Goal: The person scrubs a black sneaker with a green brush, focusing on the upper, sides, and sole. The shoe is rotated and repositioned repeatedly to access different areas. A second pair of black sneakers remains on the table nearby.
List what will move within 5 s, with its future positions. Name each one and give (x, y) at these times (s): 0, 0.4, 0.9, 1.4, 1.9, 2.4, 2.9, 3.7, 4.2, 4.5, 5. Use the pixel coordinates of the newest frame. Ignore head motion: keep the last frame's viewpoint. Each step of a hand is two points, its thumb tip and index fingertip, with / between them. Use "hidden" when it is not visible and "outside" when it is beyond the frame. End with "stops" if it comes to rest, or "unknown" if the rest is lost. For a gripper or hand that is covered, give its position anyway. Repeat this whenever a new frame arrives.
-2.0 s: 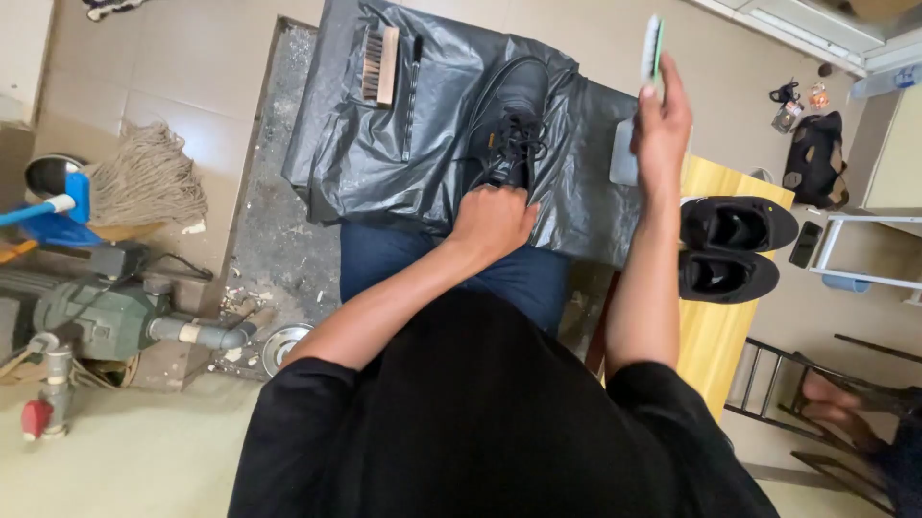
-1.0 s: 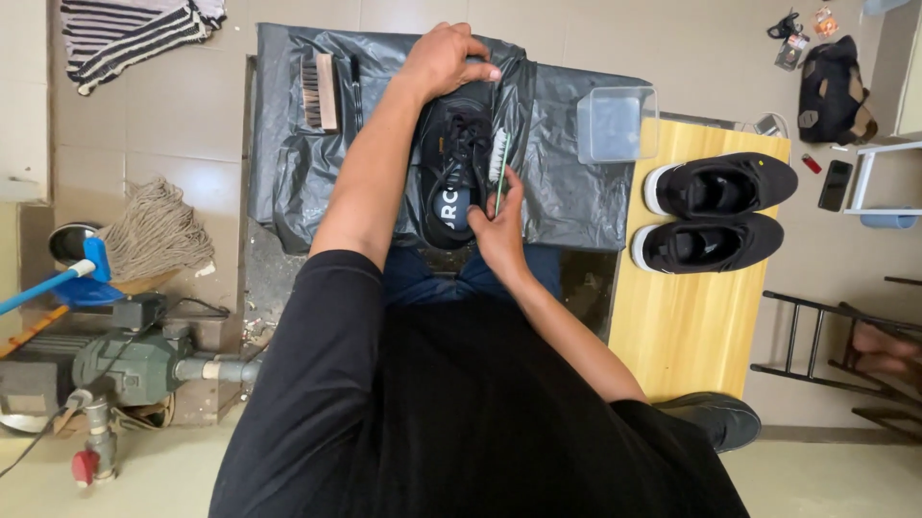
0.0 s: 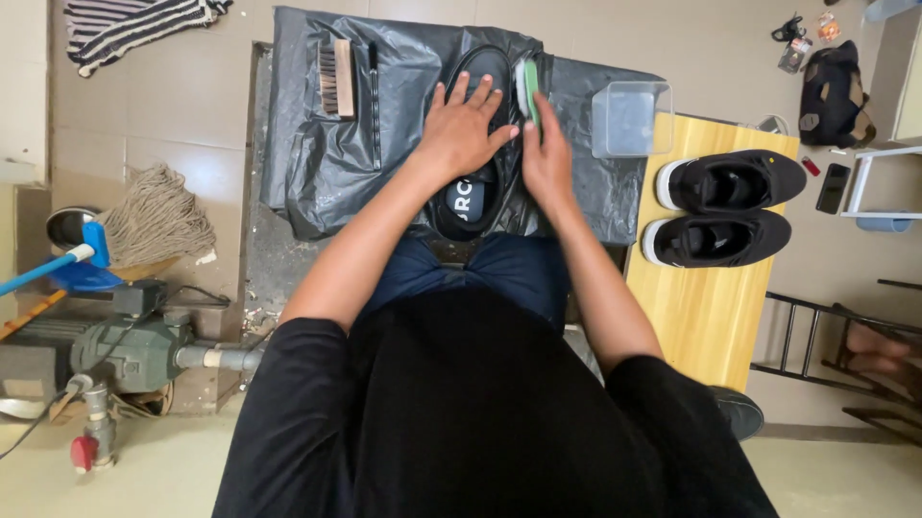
green scrub brush: (529, 89) (488, 41) (489, 73) (473, 81) (473, 82) (475, 81) (500, 84) (480, 86) (480, 84) (499, 83) (507, 74)
left hand: (516, 126)/(498, 89) (530, 161)/(489, 106) (514, 162)/(488, 116) (508, 155)/(497, 114) stops
right hand: (531, 123)/(537, 93) (503, 75)/(491, 40) (512, 105)/(491, 75) (504, 87)/(468, 77) (505, 86)/(469, 78) (508, 91)/(472, 81) (540, 95)/(498, 82) (519, 97)/(477, 87) (520, 91)/(477, 83) (526, 97)/(498, 83) (539, 85)/(505, 71)

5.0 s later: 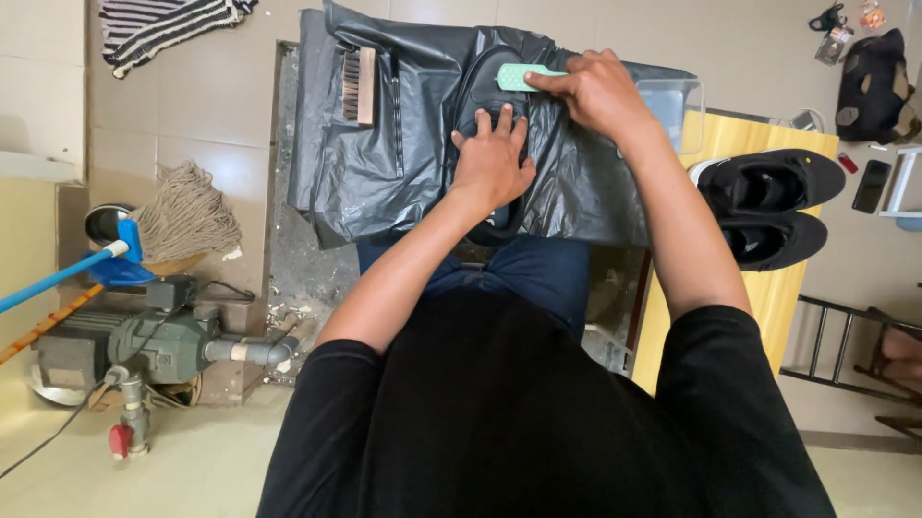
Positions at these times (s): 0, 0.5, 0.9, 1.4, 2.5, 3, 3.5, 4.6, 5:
green scrub brush: (530, 78) (532, 98) (504, 93) (498, 94) (513, 74) (515, 96) (523, 99) (533, 98) (522, 99)
right hand: (563, 89)/(529, 75) (570, 115)/(532, 99) (536, 108)/(504, 96) (529, 110)/(497, 96) (544, 99)/(516, 81) (544, 118)/(515, 98) (554, 122)/(522, 103) (551, 126)/(534, 103) (542, 132)/(524, 104)

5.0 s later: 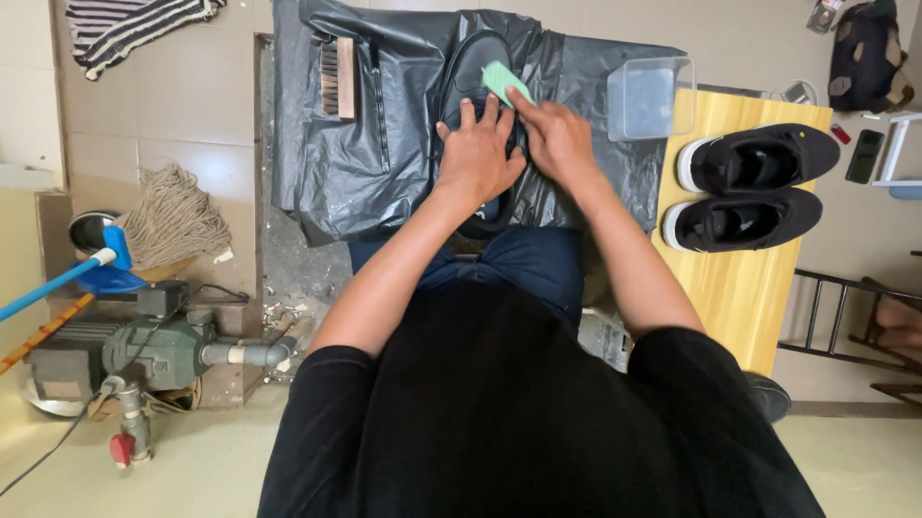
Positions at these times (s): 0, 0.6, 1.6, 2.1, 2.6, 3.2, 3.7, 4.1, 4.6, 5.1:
green scrub brush: (507, 85) (474, 56) (469, 79) (474, 81) (478, 82) (462, 88) (477, 76) (526, 51) (516, 42) (526, 75)
right hand: (530, 118)/(509, 89) (506, 69)/(470, 56) (494, 75)/(464, 77) (498, 82)/(469, 80) (500, 81)/(475, 77) (488, 87)/(459, 83) (510, 76)/(474, 71) (563, 54)/(523, 48) (539, 63)/(522, 38) (524, 111)/(524, 77)

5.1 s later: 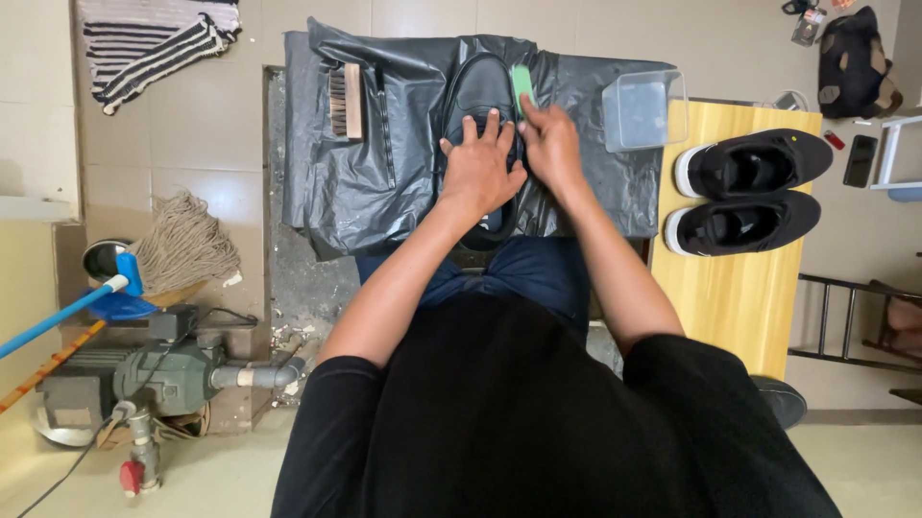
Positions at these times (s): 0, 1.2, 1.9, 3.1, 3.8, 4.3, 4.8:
green scrub brush: (523, 91) (462, 69) (450, 108) (461, 70) (439, 126) (477, 56) (457, 84)
right hand: (523, 124)/(522, 92) (497, 62)/(469, 64) (479, 95)/(457, 106) (490, 57)/(465, 62) (459, 123)/(442, 124) (514, 41)/(485, 44) (493, 65)/(461, 73)

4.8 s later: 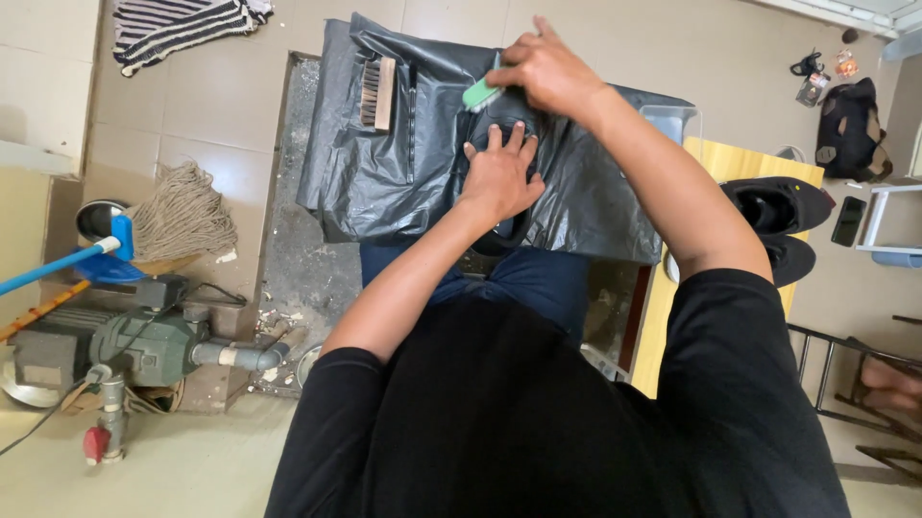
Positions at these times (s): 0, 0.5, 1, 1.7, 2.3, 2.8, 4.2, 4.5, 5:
black leather sneaker: (501, 158) (500, 159) (502, 154) (506, 153) (514, 163) (511, 163) (539, 146) (542, 157) (504, 162)
green scrub brush: (486, 91) (464, 134) (518, 60) (508, 68) (498, 85) (493, 87) (627, 170) (580, 159) (558, 160)
left hand: (538, 177)/(531, 136) (537, 176)/(527, 140) (537, 175)/(529, 135) (539, 274)/(510, 201) (523, 248)/(493, 230) (523, 245)/(491, 231) (558, 71)/(509, 110) (555, 82)/(520, 129) (502, 85)/(480, 135)
right hand: (523, 77)/(492, 80) (483, 138)/(466, 134) (572, 55)/(529, 55) (546, 55)/(509, 54) (529, 69)/(493, 71) (523, 73)/(492, 75) (626, 197)/(636, 166) (586, 186)/(597, 160) (584, 183)/(565, 163)

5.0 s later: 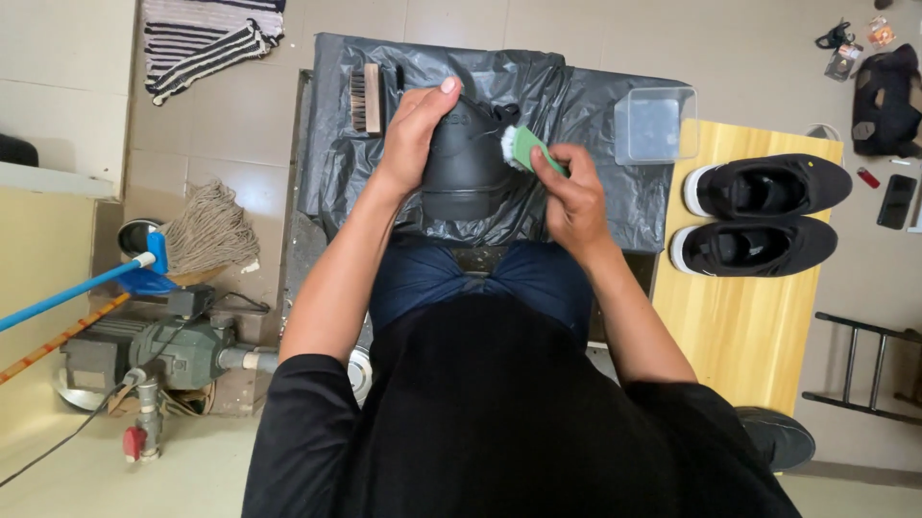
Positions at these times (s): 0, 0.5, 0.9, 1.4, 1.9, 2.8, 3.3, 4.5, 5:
black leather sneaker: (467, 155) (466, 167) (452, 158) (465, 172) (503, 162) (540, 57) (534, 49) (546, 84) (538, 121)
green scrub brush: (529, 151) (491, 146) (526, 158) (493, 145) (515, 156) (581, 0) (577, 38) (624, 99) (564, 47)
left hand: (457, 80)/(441, 131) (467, 88)/(430, 127) (434, 84)/(411, 130) (468, 88)/(431, 129) (524, 78)/(475, 116) (514, 26)/(542, 24) (504, 39)/(521, 47) (563, 79)/(558, 73) (590, 133)/(599, 122)
right hand: (559, 173)/(532, 153) (528, 158)/(491, 147) (549, 177)/(536, 157) (527, 164)/(496, 148) (551, 165)/(518, 159) (586, 23)/(581, 5) (572, 100)/(587, 50) (627, 138)/(642, 86) (573, 82)/(572, 36)

